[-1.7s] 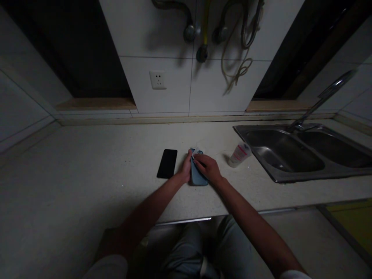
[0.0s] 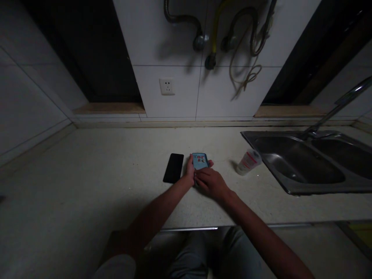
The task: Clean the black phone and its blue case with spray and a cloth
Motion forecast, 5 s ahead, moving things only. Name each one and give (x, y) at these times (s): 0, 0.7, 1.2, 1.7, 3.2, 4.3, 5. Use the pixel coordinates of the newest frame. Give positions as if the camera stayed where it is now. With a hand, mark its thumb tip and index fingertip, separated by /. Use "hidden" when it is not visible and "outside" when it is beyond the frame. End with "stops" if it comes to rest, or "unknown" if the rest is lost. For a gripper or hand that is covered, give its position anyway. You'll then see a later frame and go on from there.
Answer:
blue phone case: (201, 167) (204, 172) (205, 176) hidden (206, 176) stops
small white cleaning cloth: (207, 162) (209, 164) (202, 159) (214, 166) (203, 157) (196, 162) (198, 162)
left hand: (193, 155)/(207, 157) (197, 154)/(210, 159) (202, 157)/(207, 160) unknown
right hand: (196, 178)/(194, 179) (212, 164)/(213, 167) (204, 160)/(202, 161) (216, 156)/(215, 161) (203, 162)/(201, 157) (199, 167)/(197, 167) (200, 167)/(200, 168)

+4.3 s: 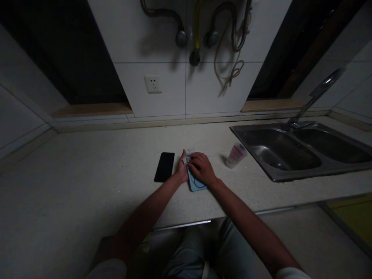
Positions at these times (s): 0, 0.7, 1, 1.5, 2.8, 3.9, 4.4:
small white cleaning cloth: (186, 160) (187, 159) (193, 157) (198, 156) (191, 157) stops
left hand: (187, 148)/(194, 157) (188, 149)/(194, 157) (188, 150)/(196, 155) (188, 150)/(200, 152) (188, 151)/(195, 158) stops
right hand: (189, 164)/(188, 165) (190, 164)/(190, 165) (196, 161)/(195, 162) (200, 160)/(199, 161) (192, 162)/(190, 161) stops

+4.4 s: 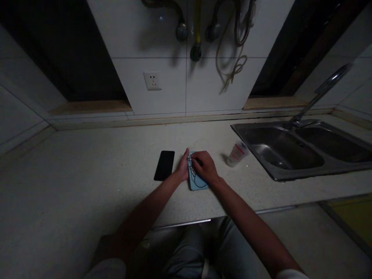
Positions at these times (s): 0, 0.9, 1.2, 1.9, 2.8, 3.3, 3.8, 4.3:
small white cleaning cloth: (191, 155) (189, 161) (194, 156) (189, 151) (189, 171) (189, 185) (199, 169) (191, 181)
left hand: (190, 148)/(195, 157) (189, 148)/(194, 157) (189, 149)/(199, 154) (188, 148)/(197, 153) (186, 149)/(201, 152) stops
right hand: (193, 160)/(191, 159) (191, 164)/(188, 164) (196, 159)/(195, 159) (193, 160)/(189, 154) (195, 173)/(192, 177) (195, 188)/(192, 193) (203, 174)/(197, 169) (198, 183)/(192, 182)

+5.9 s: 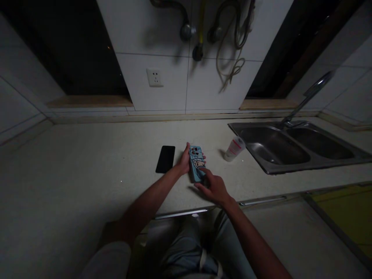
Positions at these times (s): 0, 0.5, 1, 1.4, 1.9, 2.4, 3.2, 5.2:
blue phone case: (197, 164) (205, 162) (206, 164) (203, 165) (198, 164) stops
black phone with white back: (166, 159) (166, 159) (166, 159) (166, 159) (167, 159) (168, 159) (190, 162) (188, 159)
small white cleaning cloth: hidden hidden hidden hidden hidden hidden (211, 165) (192, 170)
left hand: (187, 144)/(201, 151) (199, 150)/(198, 147) (191, 152)/(192, 148) (169, 148)/(161, 144) (176, 157)/(164, 153) (178, 156)/(171, 152) (181, 148)/(195, 151) (176, 145)/(194, 149)
right hand: (196, 183)/(199, 170) (210, 173)/(209, 169) (214, 169)/(212, 166) (209, 170)/(211, 166) (207, 172)/(209, 171) (207, 174)/(207, 171) (220, 157)/(215, 159) (195, 174)/(190, 174)

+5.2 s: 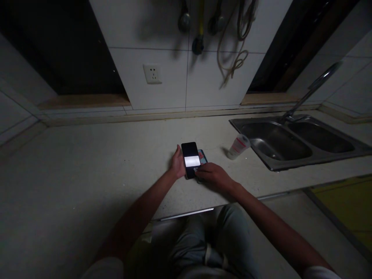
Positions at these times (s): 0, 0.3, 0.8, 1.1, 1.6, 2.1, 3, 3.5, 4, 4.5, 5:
black phone with white back: (191, 160) (191, 160) (190, 160) (190, 160) (188, 159) (190, 159) (189, 157) (189, 161) (187, 162) (184, 164) (188, 165)
small white cleaning cloth: (196, 170) (196, 153) (201, 160) (199, 154) (193, 168) (195, 149) (189, 167) (189, 143) (187, 144) (188, 147) (183, 154)
right hand: (199, 175)/(194, 175) (198, 155)/(192, 153) (204, 162)/(199, 162) (204, 154)/(198, 152) (196, 169)/(192, 169) (198, 151)/(194, 151) (192, 170)/(187, 171) (192, 142)/(187, 140) (190, 144)/(186, 141) (190, 147)/(186, 145) (185, 158)/(181, 157)

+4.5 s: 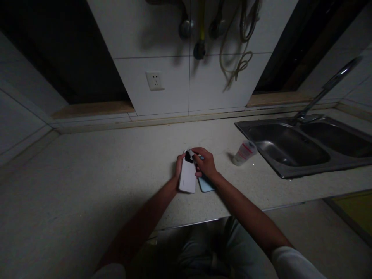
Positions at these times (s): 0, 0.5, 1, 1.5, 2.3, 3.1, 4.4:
small white cleaning cloth: (191, 153) (186, 161) (196, 157) (184, 169) (187, 165) (190, 184) (223, 164)
left hand: (186, 152)/(195, 157) (184, 152)/(191, 158) (185, 153)/(196, 158) (183, 152)/(198, 154) (182, 152)/(196, 154) (178, 155)/(191, 153) (196, 158)/(195, 162)
right hand: (193, 154)/(189, 151) (189, 165)/(185, 164) (198, 160)/(195, 158) (184, 177)/(180, 176) (189, 171)/(185, 169) (193, 187)/(188, 183) (211, 175)/(211, 172)

